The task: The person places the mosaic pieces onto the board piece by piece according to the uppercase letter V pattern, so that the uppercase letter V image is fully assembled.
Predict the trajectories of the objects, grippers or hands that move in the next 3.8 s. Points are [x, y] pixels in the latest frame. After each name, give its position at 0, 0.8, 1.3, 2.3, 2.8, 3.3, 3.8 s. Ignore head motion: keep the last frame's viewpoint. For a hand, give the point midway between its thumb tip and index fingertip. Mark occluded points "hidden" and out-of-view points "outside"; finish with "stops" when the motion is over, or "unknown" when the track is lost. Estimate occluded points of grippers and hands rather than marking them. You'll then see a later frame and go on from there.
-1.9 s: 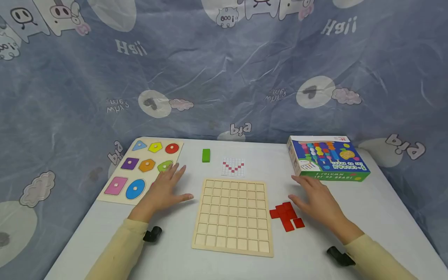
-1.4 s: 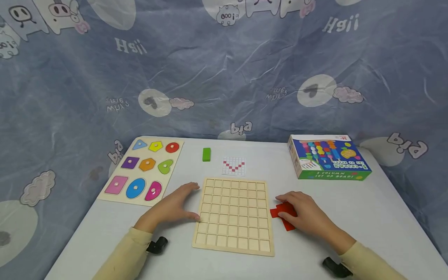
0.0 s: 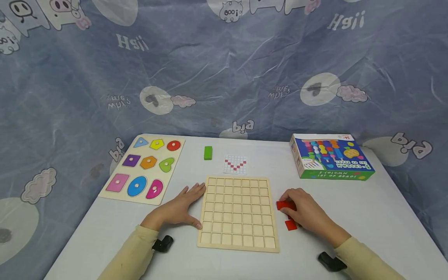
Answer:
red square mosaic tile: [281, 205] [281, 203] [280, 199] [264, 207] [252, 217] [241, 225] [237, 228]
right hand: [286, 207] [286, 204] [284, 199] [271, 207] [257, 217] [247, 226] [242, 229]

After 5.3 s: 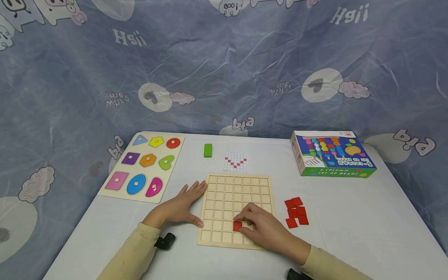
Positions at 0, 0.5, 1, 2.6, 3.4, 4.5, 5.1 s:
red square mosaic tile: [292, 222] [292, 222] hidden [289, 221] [283, 219] [260, 211] [242, 211]
right hand: [242, 226] [252, 224] [269, 220] [291, 223] [287, 217] [264, 211] [247, 211]

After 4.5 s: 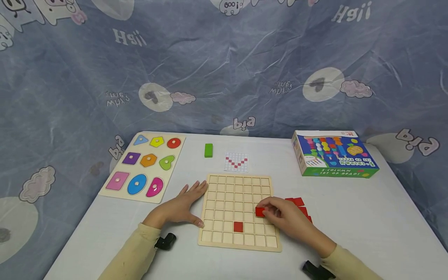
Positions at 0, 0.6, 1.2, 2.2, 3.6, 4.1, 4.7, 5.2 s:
red square mosaic tile: [260, 212] [242, 212] [230, 215] stops
right hand: [265, 212] [248, 212] [236, 214] [233, 216] [245, 214] [262, 213] [287, 210] [299, 208]

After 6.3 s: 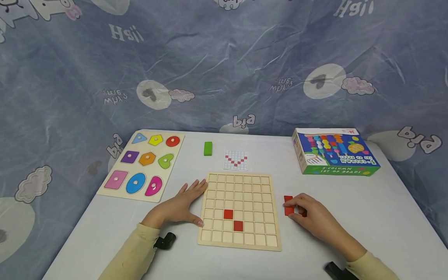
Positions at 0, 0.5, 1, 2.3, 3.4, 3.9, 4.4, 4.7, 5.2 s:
red square mosaic tile: [289, 210] [287, 211] [283, 207] [251, 202] [226, 203] [220, 203] stops
right hand: [292, 211] [290, 213] [287, 207] [256, 203] [230, 203] [224, 203] stops

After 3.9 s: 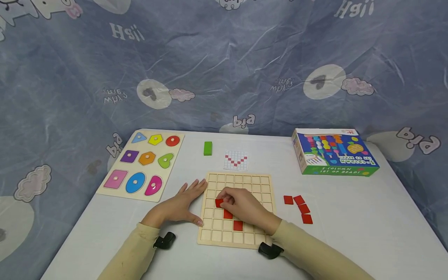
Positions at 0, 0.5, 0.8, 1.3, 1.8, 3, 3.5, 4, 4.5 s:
right hand: [224, 203] [224, 204] [223, 204] [223, 204] [223, 203] [251, 202] [273, 202] [288, 198] [291, 200]

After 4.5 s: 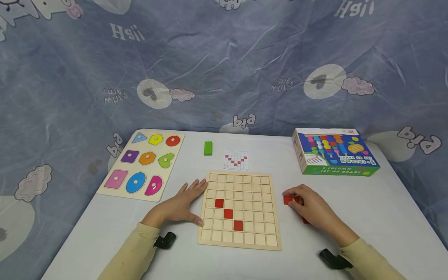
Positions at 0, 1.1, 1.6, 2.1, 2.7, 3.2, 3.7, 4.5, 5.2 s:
red square mosaic tile: [288, 199] [288, 201] [285, 199] [276, 196] [261, 194] [248, 194] [235, 196] [217, 194] [211, 193]
right hand: [291, 199] [291, 202] [290, 198] [282, 195] [267, 194] [252, 193] [240, 194] [221, 192] [216, 192]

